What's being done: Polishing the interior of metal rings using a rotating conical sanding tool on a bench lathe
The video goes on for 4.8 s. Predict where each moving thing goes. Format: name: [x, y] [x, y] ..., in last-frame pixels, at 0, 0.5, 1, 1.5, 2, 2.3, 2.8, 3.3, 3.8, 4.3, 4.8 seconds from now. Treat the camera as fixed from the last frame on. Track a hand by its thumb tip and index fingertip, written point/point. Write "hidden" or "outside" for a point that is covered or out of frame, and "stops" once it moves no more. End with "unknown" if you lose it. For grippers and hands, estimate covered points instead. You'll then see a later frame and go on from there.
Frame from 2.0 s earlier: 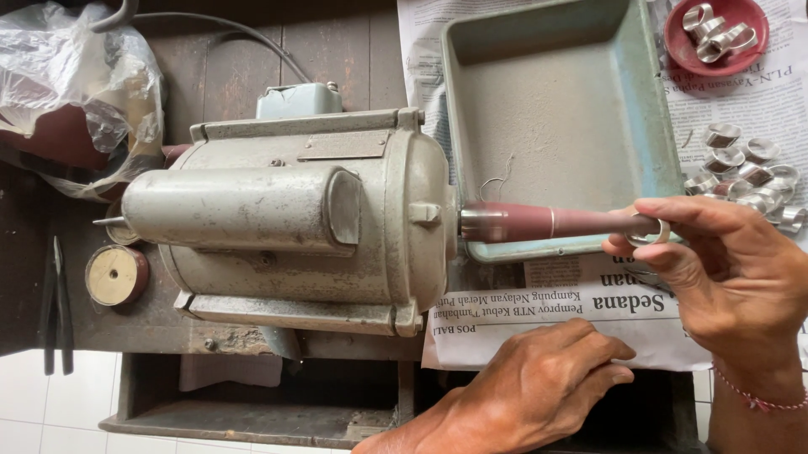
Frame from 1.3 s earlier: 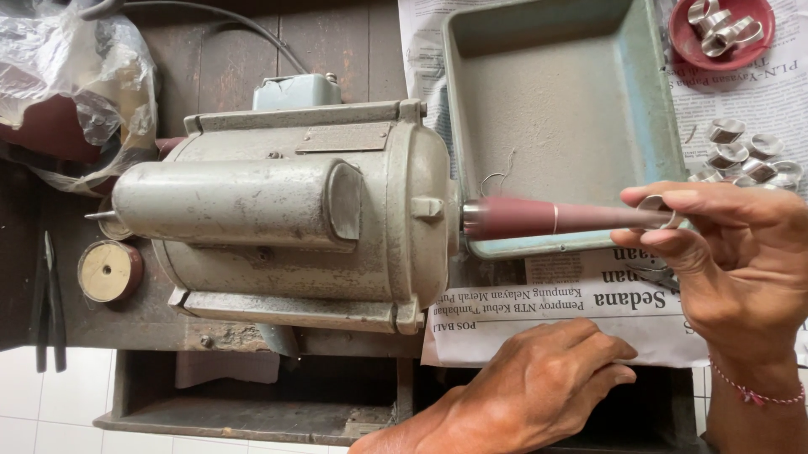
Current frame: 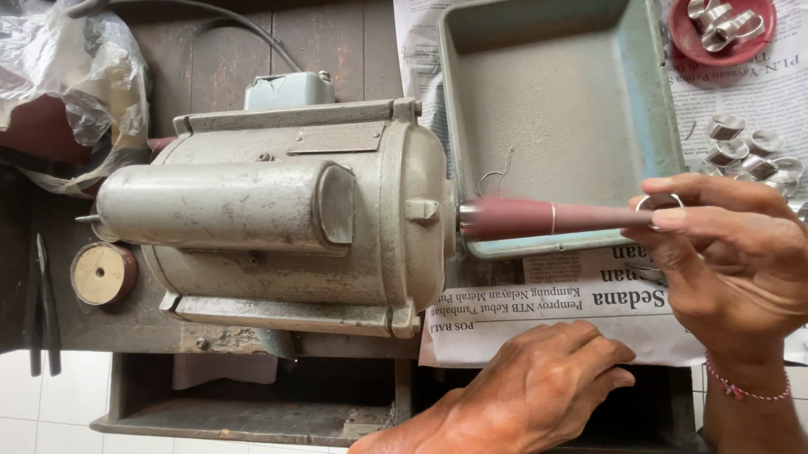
left hand: [629, 379]/[628, 357] [628, 379]/[627, 358] [628, 379]/[629, 357] [629, 379]/[630, 357] [627, 379]/[629, 356] [627, 378]/[628, 356] [630, 376]/[628, 354] [628, 374]/[629, 353] [622, 337]/[627, 312] [625, 343]/[626, 330] [626, 356]/[621, 348]
right hand: [641, 220]/[660, 225] [654, 231]/[658, 234] [647, 233]/[666, 231] [647, 232]/[675, 234] [638, 229]/[664, 237] [637, 222]/[663, 230] [636, 218]/[651, 210] [627, 215]/[646, 208] [647, 233]/[671, 261] [678, 206]/[671, 190] [634, 219]/[651, 207]

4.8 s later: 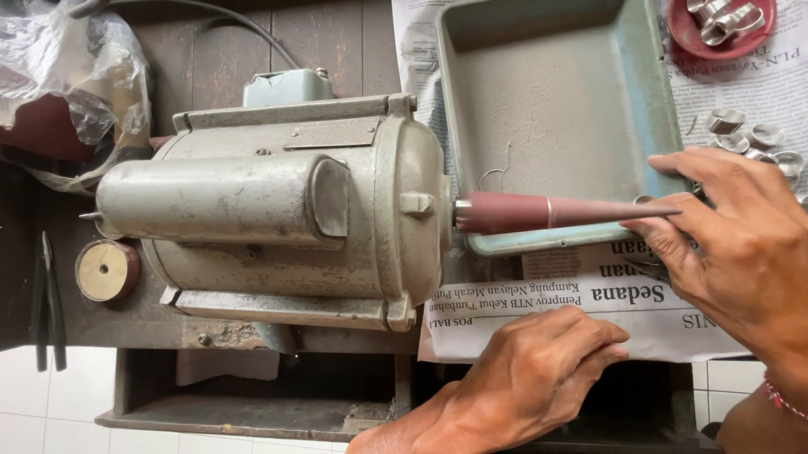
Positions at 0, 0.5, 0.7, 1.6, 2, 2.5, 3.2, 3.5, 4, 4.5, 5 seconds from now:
silver metal ring: [646, 207] [678, 199] [682, 214] [644, 219] [641, 221] [644, 218] [643, 219] [647, 216] [652, 213] [646, 213] [644, 212]
left hand: [621, 349]/[617, 340] [618, 352]/[613, 343] [620, 351]/[615, 343] [616, 352]/[613, 342] [616, 353]/[611, 342] [615, 357]/[612, 344] stops
right hand: [631, 213]/[648, 201] [664, 215]/[669, 207] [652, 231]/[682, 195] [642, 234]/[656, 210] [666, 229]/[656, 204] [639, 238]/[637, 194] [642, 239]/[635, 193] [640, 238]/[642, 196] [631, 239]/[661, 201] [638, 243]/[677, 213] [627, 236]/[672, 209]

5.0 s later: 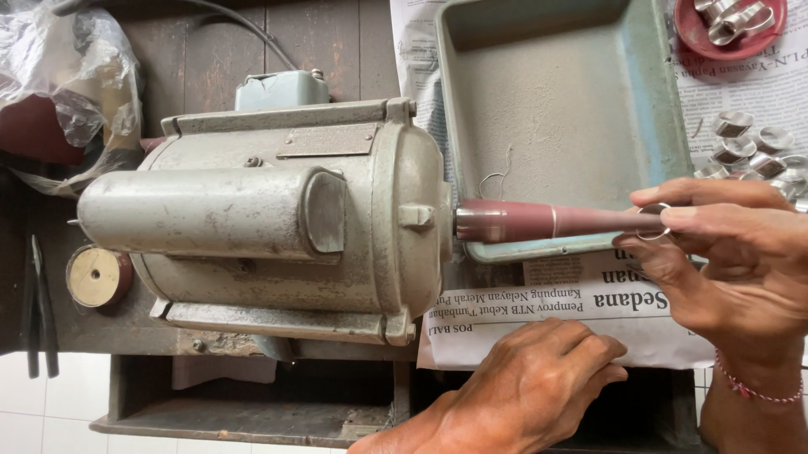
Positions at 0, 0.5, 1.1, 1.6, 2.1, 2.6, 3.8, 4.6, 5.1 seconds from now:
right hand: [634, 245]/[682, 219] [632, 236]/[677, 224] [639, 227]/[694, 235] [641, 215]/[695, 209] [638, 215]/[682, 206] [643, 213]/[674, 217] [637, 231]/[693, 230] [625, 220]/[678, 223] [634, 215]/[675, 218]

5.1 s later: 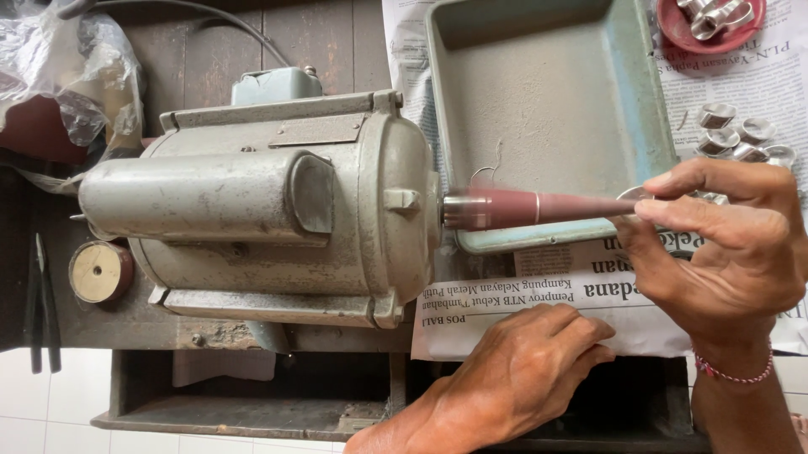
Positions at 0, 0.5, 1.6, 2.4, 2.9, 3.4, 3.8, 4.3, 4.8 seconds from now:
silver metal ring: [737, 11] [737, 11] [737, 11] [737, 11] [731, 17] [755, 10] [750, 23] [703, 186] [608, 210]
right hand: [615, 203]/[653, 204] [623, 201]/[650, 215] [708, 146]/[683, 121] [766, 31]/[751, 2] [725, 44]/[730, 10] [742, 15]/[778, 15] [733, 45]/[776, 10] [697, 208]/[718, 170] [606, 227]/[627, 194]

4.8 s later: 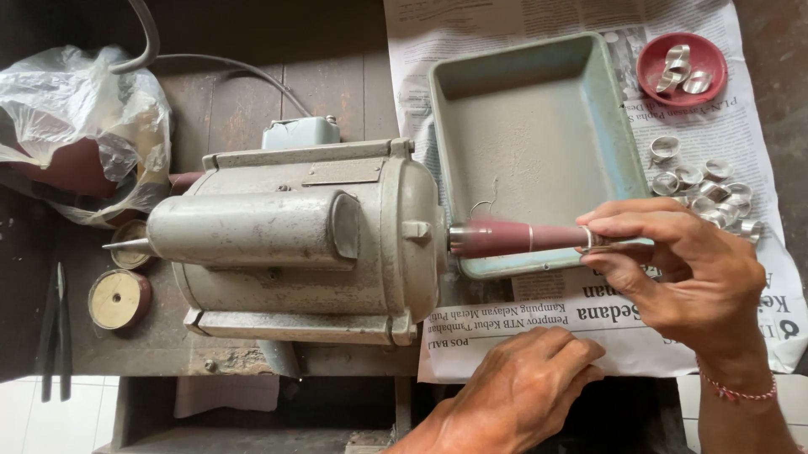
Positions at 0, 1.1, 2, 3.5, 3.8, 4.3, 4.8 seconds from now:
silver metal ring: [587, 238] [567, 237] [555, 237] stops
right hand: [589, 254]/[605, 226] [559, 253]/[570, 219] [558, 249]/[565, 225] [546, 249]/[557, 219] stops

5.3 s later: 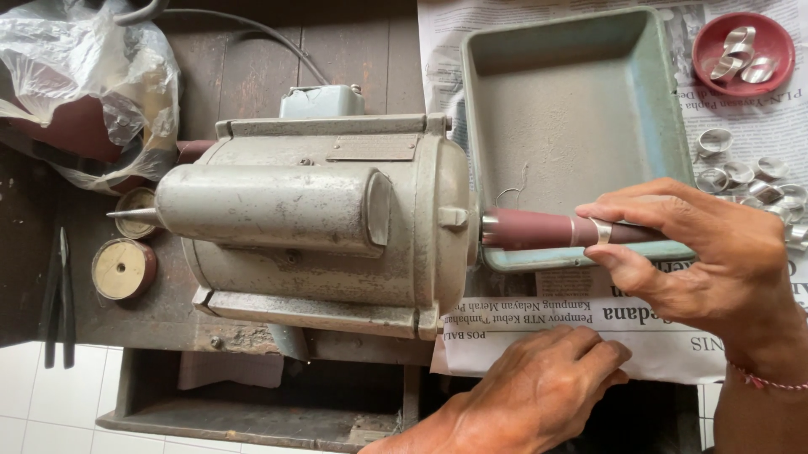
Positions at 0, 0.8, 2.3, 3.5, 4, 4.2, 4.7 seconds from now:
right hand: [596, 239]/[597, 213] [597, 239]/[595, 210] [592, 248]/[601, 211] [600, 241]/[598, 212] [607, 247]/[612, 219] stops

